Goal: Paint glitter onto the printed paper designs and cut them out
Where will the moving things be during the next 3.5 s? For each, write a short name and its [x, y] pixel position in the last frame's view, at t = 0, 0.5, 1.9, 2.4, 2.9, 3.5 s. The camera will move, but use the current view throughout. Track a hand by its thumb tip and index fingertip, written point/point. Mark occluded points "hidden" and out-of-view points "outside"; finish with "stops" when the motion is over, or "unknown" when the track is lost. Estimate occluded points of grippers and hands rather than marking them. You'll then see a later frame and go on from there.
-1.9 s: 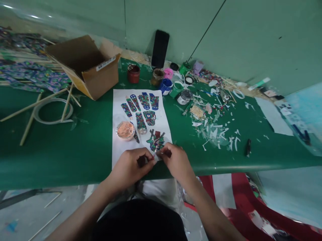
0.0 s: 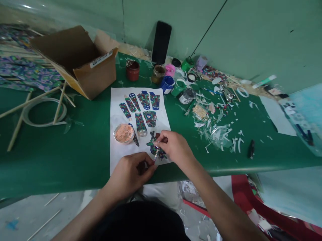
jar of peach glitter paint: [124, 134] [124, 134] [124, 134] [124, 134] [124, 134] [117, 136]
thin red paintbrush: [156, 157] [156, 157] [151, 157] [150, 165] [145, 164] [196, 112]
small white tissue wad: [156, 144] [157, 143] [204, 122] [211, 112] stops
left hand: [154, 166]/[152, 169] [153, 167]/[152, 170] [153, 165]/[148, 170] [154, 166]/[148, 169] [148, 165]/[144, 164] [124, 141]/[88, 113]
right hand: [155, 144]/[157, 145] [155, 142]/[159, 143] [210, 125]/[211, 124] unknown

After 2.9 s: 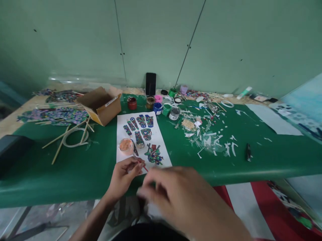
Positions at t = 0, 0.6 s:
thin red paintbrush: [141, 165] [178, 124]
left hand: [143, 164]/[141, 166] [127, 152]/[104, 133]

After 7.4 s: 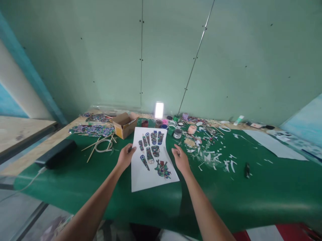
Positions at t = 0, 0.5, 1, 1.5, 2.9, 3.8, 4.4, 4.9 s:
white sheet with dark painted designs: [152, 155] [148, 155] [149, 165] [150, 167] [152, 170] stops
green craft knife: hidden hidden hidden hidden hidden hidden [187, 141] [179, 149]
left hand: [137, 147]/[135, 145] [133, 145]/[132, 142] [124, 141]/[121, 138] [125, 141]/[122, 138] [120, 148]/[126, 156] unknown
right hand: [172, 149]/[171, 146] [169, 154]/[170, 160] [167, 155]/[168, 160] [170, 150]/[170, 153] [230, 163]/[228, 160] [185, 148]/[189, 147] [184, 142]/[185, 142] [179, 150]/[179, 154]

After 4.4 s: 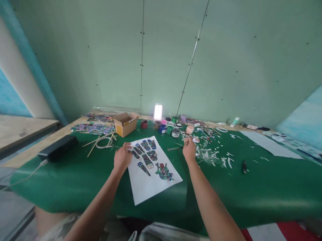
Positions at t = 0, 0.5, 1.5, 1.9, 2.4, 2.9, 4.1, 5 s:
white sheet with dark painted designs: [151, 165] [151, 165] [148, 152] [147, 149] [143, 146] [142, 147] [145, 151] [145, 150]
green craft knife: [185, 139] [178, 146] [143, 162] [184, 174] [167, 176] [171, 158] [169, 164] [166, 172]
triangular white paper offcut: hidden hidden hidden [156, 169] [159, 166] [179, 155] [180, 161] [180, 161]
left hand: [127, 152]/[132, 145] [126, 153]/[131, 150] [133, 153]/[138, 153] [136, 155]/[140, 155] [134, 159]/[141, 157] [133, 161]/[139, 161] stops
right hand: [182, 139]/[183, 139] [177, 147]/[178, 151] [148, 163]/[148, 163] [183, 177]/[182, 176] [165, 178]/[165, 172] [176, 162]/[176, 164] [175, 166]/[175, 167] [166, 176]/[164, 171]

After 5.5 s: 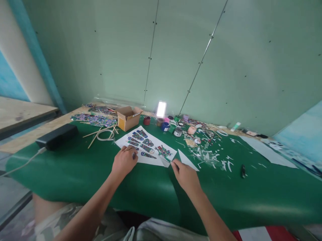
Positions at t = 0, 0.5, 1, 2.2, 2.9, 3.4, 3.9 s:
left hand: [134, 154]/[138, 155] [134, 154]/[138, 154] [134, 154]/[138, 154] [137, 152]/[138, 150] [164, 181]/[165, 171] stops
right hand: [172, 163]/[171, 166] [170, 162]/[171, 165] [167, 168]/[167, 162] [171, 166]/[169, 168] [169, 164]/[168, 164] [169, 165]/[168, 166] [173, 164]/[172, 167]

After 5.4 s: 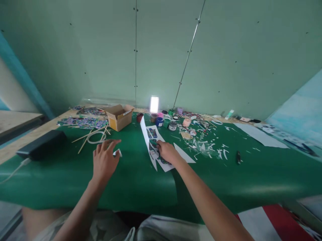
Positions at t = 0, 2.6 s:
white sheet with dark painted designs: [155, 144] [150, 151]
left hand: [119, 149]/[122, 142] [137, 150]/[138, 145]
right hand: [158, 146]/[156, 145] [243, 171]/[240, 167]

